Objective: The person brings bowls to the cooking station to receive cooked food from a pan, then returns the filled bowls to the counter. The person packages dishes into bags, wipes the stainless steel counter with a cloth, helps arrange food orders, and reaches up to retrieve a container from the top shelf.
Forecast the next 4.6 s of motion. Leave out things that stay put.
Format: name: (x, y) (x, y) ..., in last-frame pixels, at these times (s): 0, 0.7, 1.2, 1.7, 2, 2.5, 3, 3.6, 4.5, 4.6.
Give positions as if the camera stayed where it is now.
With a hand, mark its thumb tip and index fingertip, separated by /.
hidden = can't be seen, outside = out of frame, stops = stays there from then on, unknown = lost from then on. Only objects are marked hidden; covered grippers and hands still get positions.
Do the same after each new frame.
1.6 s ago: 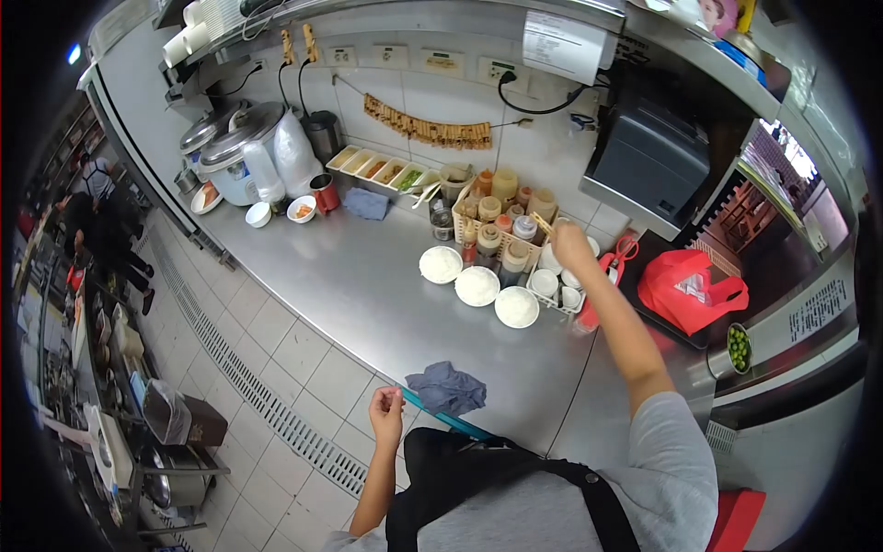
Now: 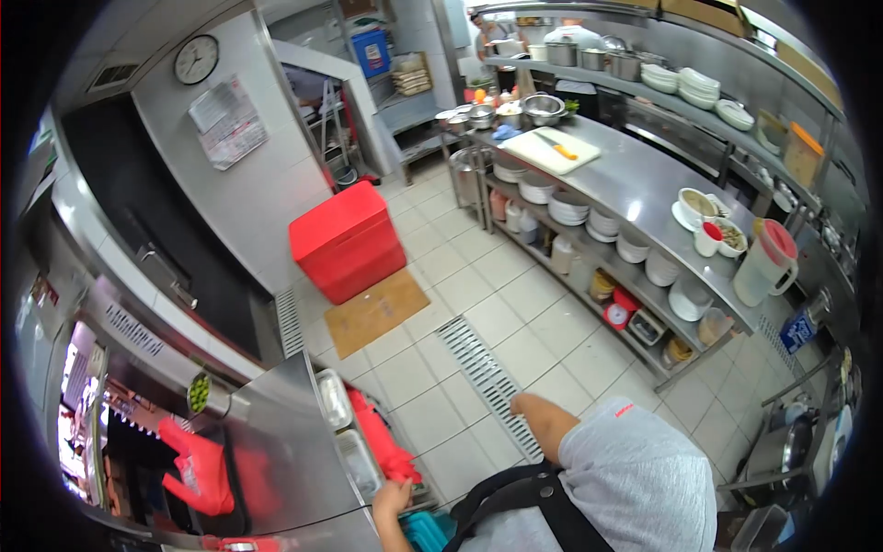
round white bowl: hidden hidden hidden hidden hidden hidden hidden (641, 255) (520, 303) (509, 306)
left hand: (410, 484)/(411, 497) (482, 480)/(478, 483) (570, 325)/(566, 324) (653, 277)/(650, 278) (610, 311)/(602, 316) (539, 366)/(537, 374) (517, 390)/(514, 399) (554, 331)/(550, 339) (516, 313)/(514, 309) (506, 314)/(506, 312)
right hand: (509, 412)/(514, 407) (637, 378)/(636, 385) (668, 303)/(667, 312) (680, 326)/(683, 329) (663, 307)/(667, 309) (647, 285)/(650, 288) (649, 294)/(652, 297) (646, 273)/(645, 272) (691, 310)/(699, 323) (692, 307)/(698, 320)

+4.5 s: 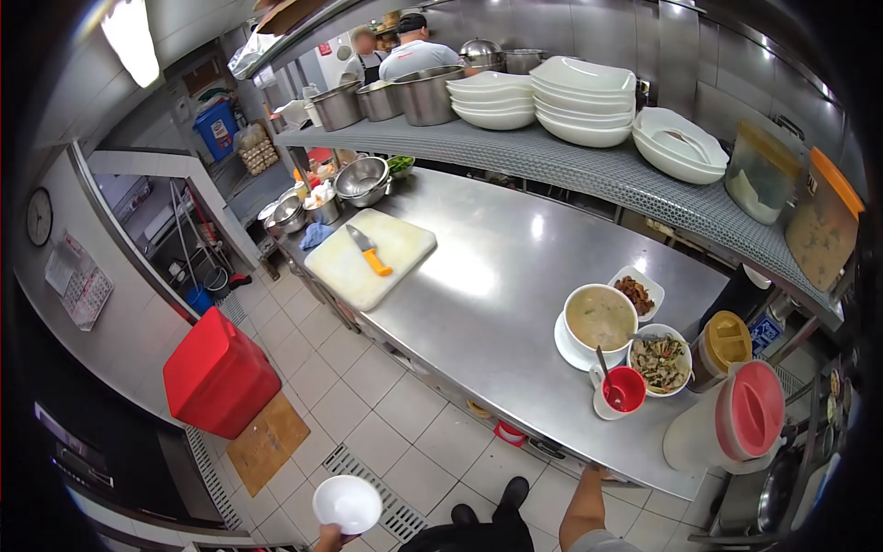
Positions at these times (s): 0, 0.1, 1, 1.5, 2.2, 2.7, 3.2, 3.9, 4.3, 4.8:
round white bowl: (346, 504) (335, 508) (339, 507) (327, 533) (269, 361) (255, 304) (246, 301) (247, 304) (251, 309) (262, 302)
round white plate: hidden hidden (569, 460) (329, 415) (334, 257) stops
white paper napkin: hidden hidden hidden hidden hidden (258, 111) (258, 113) (244, 117) (225, 121) (273, 211)
left hand: (341, 521)/(342, 511) (332, 523)/(334, 515) (336, 525)/(345, 520) (337, 548)/(333, 538) (270, 382)/(271, 381) (247, 318)/(251, 320) (238, 313)/(242, 315) (240, 317)/(243, 319) (243, 323)/(246, 325) (251, 314)/(255, 316)
right hand: (600, 450)/(614, 462) (603, 439)/(614, 451) (588, 467)/(588, 473) (344, 403)/(350, 403) (340, 259)/(360, 251) (269, 126)/(267, 124) (281, 111)/(280, 110) (274, 108)/(273, 106) (258, 102)/(256, 100) (319, 221)/(320, 221)

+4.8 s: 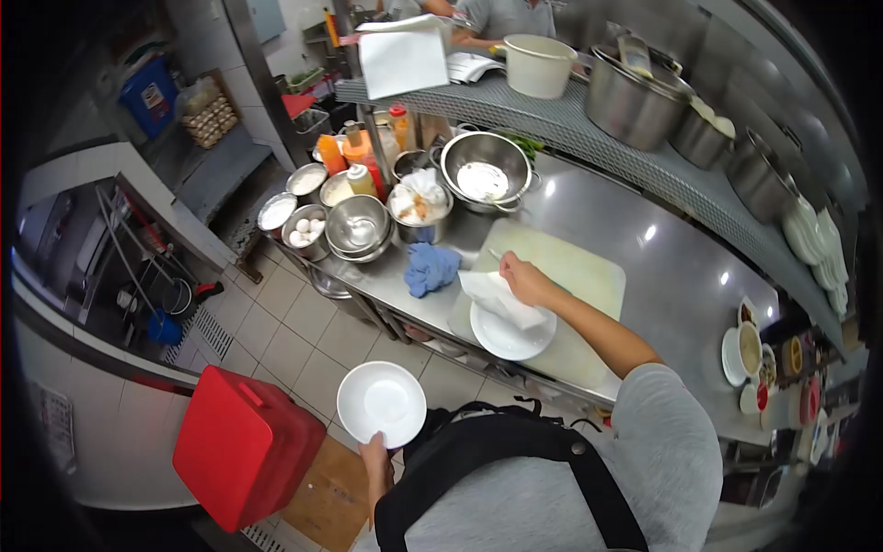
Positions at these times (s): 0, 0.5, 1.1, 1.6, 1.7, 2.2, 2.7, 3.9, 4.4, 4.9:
round white bowl: (381, 404) (495, 315) (519, 307) (513, 303) (515, 304) (515, 304) (515, 304) (517, 299) (516, 312) (521, 313)
round white plate: (513, 328) (513, 328) (513, 328) (513, 328) (513, 328) (513, 328) (513, 328) (516, 346) (508, 356) (517, 356)
white paper napkin: (499, 298) (558, 351) (558, 351) (558, 351) hidden hidden hidden hidden hidden hidden
square white dish: (806, 225) (806, 225) (806, 225) (806, 225) (806, 225) (806, 225) (809, 217) (447, 354) (441, 342) (477, 283)
left hand: (379, 434)/(372, 425) (465, 336)/(464, 326) (482, 314)/(468, 313) (470, 299)/(465, 308) (457, 308)/(460, 317) (426, 351)/(434, 359) (460, 342)/(468, 347) (423, 356)/(436, 353) (419, 347)/(431, 344) (459, 293)/(473, 290)
right hand: (505, 272)/(504, 270) (560, 290)/(564, 291) (551, 314)/(552, 315) (554, 305)/(556, 312) (570, 303)/(570, 311) (810, 226)/(823, 221) (820, 213)/(833, 210) (551, 302)/(547, 302) (549, 305)/(552, 315) (555, 301)/(549, 300)

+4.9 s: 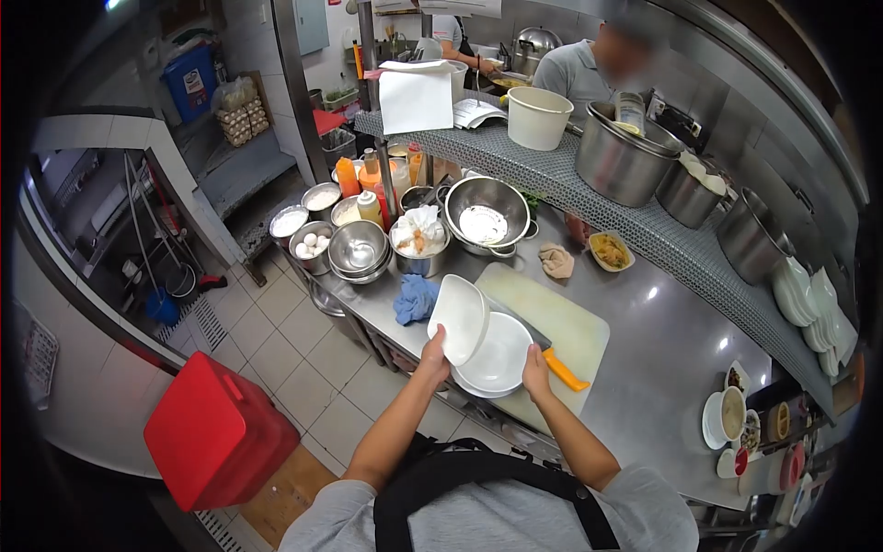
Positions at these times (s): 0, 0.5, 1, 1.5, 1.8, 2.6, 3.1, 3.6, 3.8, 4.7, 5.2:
round white bowl: (497, 353) (412, 378) (262, 357) (167, 298) (153, 286) (197, 173) (284, 130) (348, 97) (364, 86) (443, 60) (479, 65)
round white plate: (487, 393) (411, 423) (273, 400) (155, 338) (145, 319) (222, 186) (264, 139) (329, 103) (347, 92) (431, 64) (468, 67)
square white dish: (458, 319) (355, 345) (206, 368) (176, 416) (235, 436) (176, 267) (276, 171) (323, 116) (334, 105) (392, 71) (433, 59)
left hand: (439, 325)/(455, 325) (337, 363)/(354, 360) (197, 386)/(209, 380) (176, 431)/(184, 431) (223, 435)/(233, 441) (179, 257)/(179, 267) (266, 173)/(266, 179) (315, 122)/(319, 124) (326, 111)/(330, 114) (386, 76)/(386, 79) (426, 61)/(427, 64)
right hand: (531, 346)/(526, 345) (447, 351)/(424, 358) (269, 342)/(263, 343) (178, 280)/(175, 285) (163, 270)/(162, 276) (211, 166)/(211, 169) (294, 133)/(297, 133) (358, 102)/(360, 102) (373, 91)/(374, 91) (447, 64)/(450, 67) (483, 72)/(485, 73)

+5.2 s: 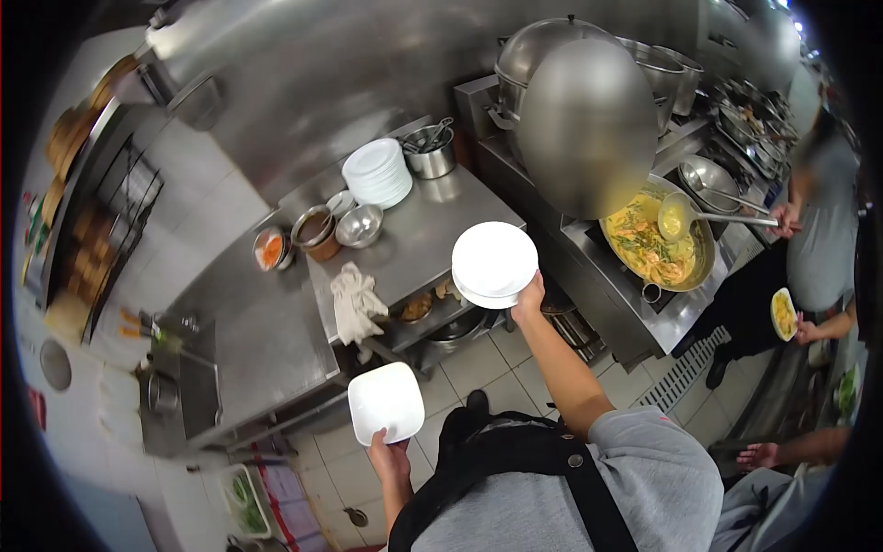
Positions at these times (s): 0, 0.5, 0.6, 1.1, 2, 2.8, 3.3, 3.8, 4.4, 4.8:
round white bowl: (495, 259) (485, 216) (482, 210) stops
round white plate: (488, 301) (476, 251) (473, 245) (487, 237) stops
square white dish: (385, 403) (389, 278) (398, 268) (409, 245) (408, 237) stops
left hand: (384, 432)/(375, 418) (374, 294)/(377, 291) (383, 283)/(388, 281) (389, 250)/(385, 257) (473, 394)/(481, 387) (510, 408)/(537, 402) (475, 403)/(500, 395) (457, 409)/(480, 400) (462, 397)/(484, 398) (434, 406)/(446, 401)
right hand: (536, 271)/(526, 263) (517, 244)/(518, 246) (510, 238)/(516, 243) (502, 320)/(503, 330) (564, 431)/(565, 448) (530, 455)/(528, 460) (525, 455)/(523, 463) (525, 447)/(523, 456) (536, 416)/(535, 427) (546, 459)/(542, 458)

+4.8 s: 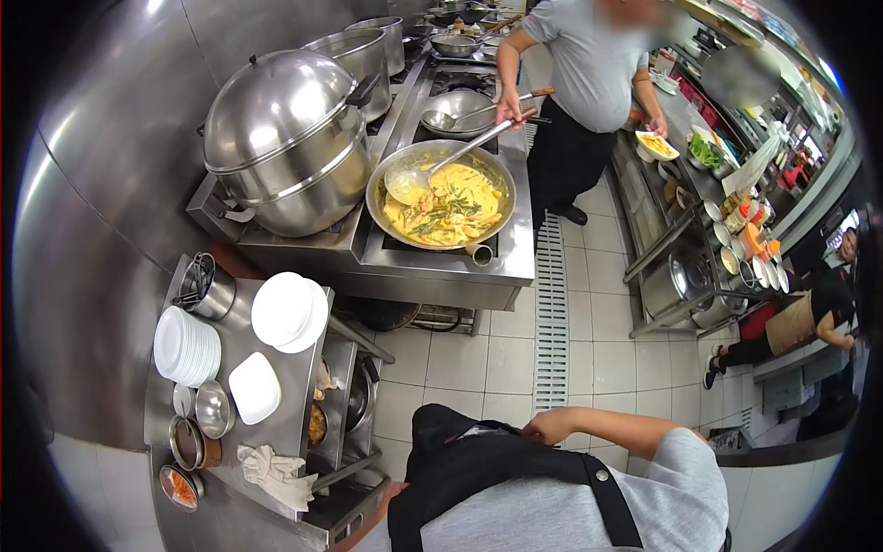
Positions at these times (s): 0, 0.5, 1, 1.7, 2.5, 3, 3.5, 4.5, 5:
square white dish: (254, 388) (254, 388) (254, 388) (254, 388) (254, 388) (254, 386) (254, 387) (253, 396) (273, 367)
long metal ladle with wooden handle: (462, 150) (462, 150) (457, 155) (492, 140) (481, 218) (482, 217) (509, 167) (509, 196) (501, 176)
left hand: (412, 484)/(415, 471) (379, 477)/(384, 470) (372, 389)/(373, 384) (381, 362)/(383, 360) (342, 397)/(343, 395) (263, 395)/(274, 406) (268, 398)/(271, 407) (275, 425)/(269, 427) (292, 401)/(283, 397)
right hand: (531, 443)/(527, 443) (515, 224)/(522, 223) (496, 139)/(485, 129) (526, 154)/(528, 142) (495, 220)/(509, 235) (496, 222)/(509, 233) (533, 190)/(549, 194) (525, 201)/(537, 215) (516, 189)/(530, 186)

